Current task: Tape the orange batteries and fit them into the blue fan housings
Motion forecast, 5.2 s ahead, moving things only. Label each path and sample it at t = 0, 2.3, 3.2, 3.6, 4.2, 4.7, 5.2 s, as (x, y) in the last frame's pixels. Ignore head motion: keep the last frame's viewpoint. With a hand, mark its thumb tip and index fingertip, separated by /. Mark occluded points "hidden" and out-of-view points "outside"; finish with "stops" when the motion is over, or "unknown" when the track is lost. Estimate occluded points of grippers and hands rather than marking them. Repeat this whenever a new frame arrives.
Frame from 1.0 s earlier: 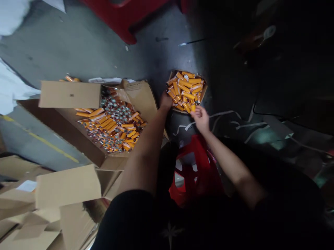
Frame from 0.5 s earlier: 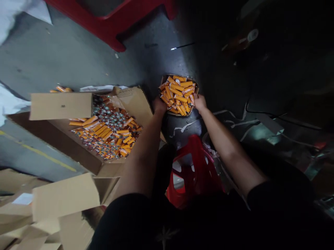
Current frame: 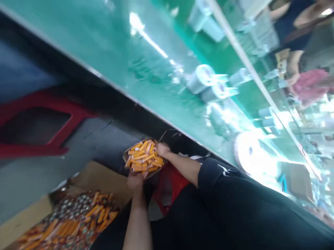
small cardboard box of orange batteries: (145, 158) (267, 161) stops
white tape roll: (250, 151) (250, 151) (250, 151) (250, 151) (250, 151) (250, 153) (280, 172)
light blue fan housing: hidden (269, 114) (229, 116) stops
light blue fan housing: hidden (283, 55) (283, 55) (244, 41) (279, 137) (260, 135) (260, 135)
left hand: (143, 169)/(143, 170) (222, 114)/(224, 101) (227, 131)/(232, 112) (225, 133)/(235, 114) (231, 157)/(236, 138) (238, 170)/(244, 153) (255, 183)/(280, 177)
right hand: (153, 151)/(157, 149) (275, 121)/(272, 106) (246, 80)/(243, 69) (228, 49)/(221, 46) (292, 130)/(271, 120) (319, 215)/(293, 199) (286, 225)/(271, 224)

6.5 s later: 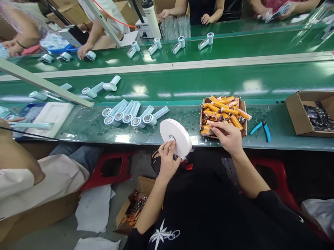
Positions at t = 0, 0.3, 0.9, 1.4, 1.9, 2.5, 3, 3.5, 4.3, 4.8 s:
white tape roll: (175, 138) (180, 138) (188, 142) (193, 142) (181, 139) (178, 138) (171, 141) (178, 138) stops
light blue fan housing: (154, 117) (154, 117) (154, 117) (154, 117) (154, 117) (154, 117) (154, 117) (155, 110) (209, 88) (210, 89)
orange battery: (207, 130) (209, 141) (220, 141) (224, 143) (214, 141) (216, 135) (282, 110) (283, 137) (223, 78) (212, 91)
left hand: (176, 153)/(175, 140) (179, 153)/(180, 141) (185, 156)/(191, 148) (192, 157)/(196, 148) (182, 152)/(186, 147) (198, 152)/(183, 140) (182, 159)/(177, 143) (159, 118)/(157, 113) (202, 93)/(203, 93) (207, 86)/(207, 88)
right hand: (212, 128)/(208, 125) (212, 130)/(209, 129) (221, 128)/(218, 124) (226, 128)/(223, 123) (215, 153)/(217, 125) (214, 136)/(218, 131) (292, 108)/(297, 106) (277, 138)/(291, 132) (220, 82)/(220, 72) (212, 94)/(210, 91)

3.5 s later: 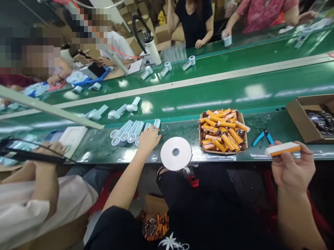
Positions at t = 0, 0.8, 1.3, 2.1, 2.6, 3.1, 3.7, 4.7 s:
white tape roll: (176, 153) (176, 153) (176, 153) (176, 153) (175, 153) (157, 142) (179, 136) (183, 142)
light blue fan housing: (156, 127) (205, 101) (207, 101) (211, 105) stops
orange battery: (283, 149) (217, 92) (210, 103) (218, 106) stops
orange battery: hidden hidden hidden hidden hidden hidden (236, 119) (208, 140)
left hand: (160, 134)/(158, 129) (201, 105)/(201, 105) (204, 98)/(205, 100) (175, 163)/(179, 144) (178, 169)/(177, 155) (171, 155)/(159, 141) (185, 152)/(179, 140) (183, 156)/(187, 147)
right hand: (278, 149)/(294, 142) (215, 96)/(214, 86) (210, 105)/(208, 102) (245, 129)/(239, 128) (202, 175)/(200, 168) (217, 141)/(214, 135) (229, 124)/(231, 117) (205, 148)/(208, 135)

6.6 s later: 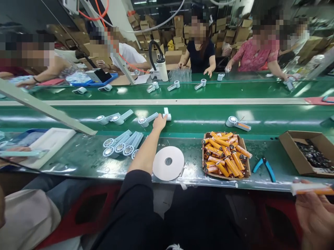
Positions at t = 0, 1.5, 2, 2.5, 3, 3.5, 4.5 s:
white tape roll: (169, 162) (169, 162) (169, 162) (168, 163) (178, 163) (173, 164) (183, 163)
light blue fan housing: (166, 115) (208, 124) (209, 118) (217, 125) (217, 130) stops
orange battery: (312, 190) (211, 124) (216, 124) (223, 125) (234, 134) stops
orange battery: hidden hidden hidden hidden hidden (211, 142) (236, 141)
left hand: (168, 115)/(163, 116) (209, 117)/(209, 120) (202, 131)/(204, 129) (163, 180)/(169, 164) (182, 179)/(176, 168) (182, 184)/(172, 169) (184, 182)/(182, 167)
right hand: (301, 187)/outside (212, 126)/(209, 122) (216, 124)/(213, 124) (220, 116)/(222, 117) (190, 200)/(189, 198) (204, 147)/(200, 139) (242, 138)/(237, 129)

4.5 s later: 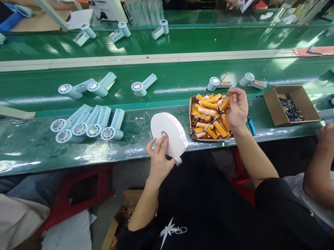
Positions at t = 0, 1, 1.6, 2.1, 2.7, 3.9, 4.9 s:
white tape roll: (169, 135) (170, 136) (166, 134) (166, 134) (171, 136) (153, 131) (153, 131)
light blue fan housing: (142, 85) (142, 85) (142, 85) (142, 85) (142, 85) (171, 80) (181, 86)
orange battery: (225, 102) (239, 95) (209, 129) (197, 137) (217, 133) (245, 120) (191, 77)
left hand: (172, 152)/(168, 138) (176, 152)/(169, 137) (170, 151)/(168, 138) (170, 151)/(171, 139) (184, 150)/(176, 142) (171, 90)/(174, 88) (180, 91)/(184, 90)
right hand: (234, 97)/(227, 86) (233, 96)/(236, 82) (202, 136)/(201, 123) (194, 144)/(192, 132) (215, 139)/(221, 126) (245, 119)/(253, 107) (187, 79)/(188, 72)

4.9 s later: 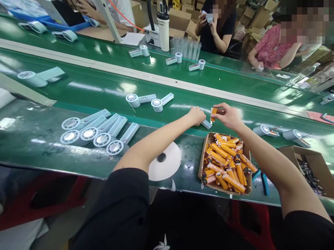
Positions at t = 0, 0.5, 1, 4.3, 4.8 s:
white tape roll: (163, 160) (163, 160) (163, 160) (163, 156) (180, 164)
light blue fan housing: (204, 122) (208, 123) (209, 123) (247, 148) (247, 148)
orange battery: (214, 114) (213, 118) (213, 119) (259, 152) (259, 152)
orange battery: hidden hidden hidden (218, 137) (228, 178)
left hand: (197, 121)/(201, 120) (206, 116)/(206, 117) (208, 115)/(209, 115) (164, 169)/(165, 155) (171, 178)/(176, 164)
right hand: (210, 115)/(212, 108) (209, 120)/(209, 114) (210, 125)/(210, 121) (227, 149)/(216, 144) (235, 182)/(238, 181)

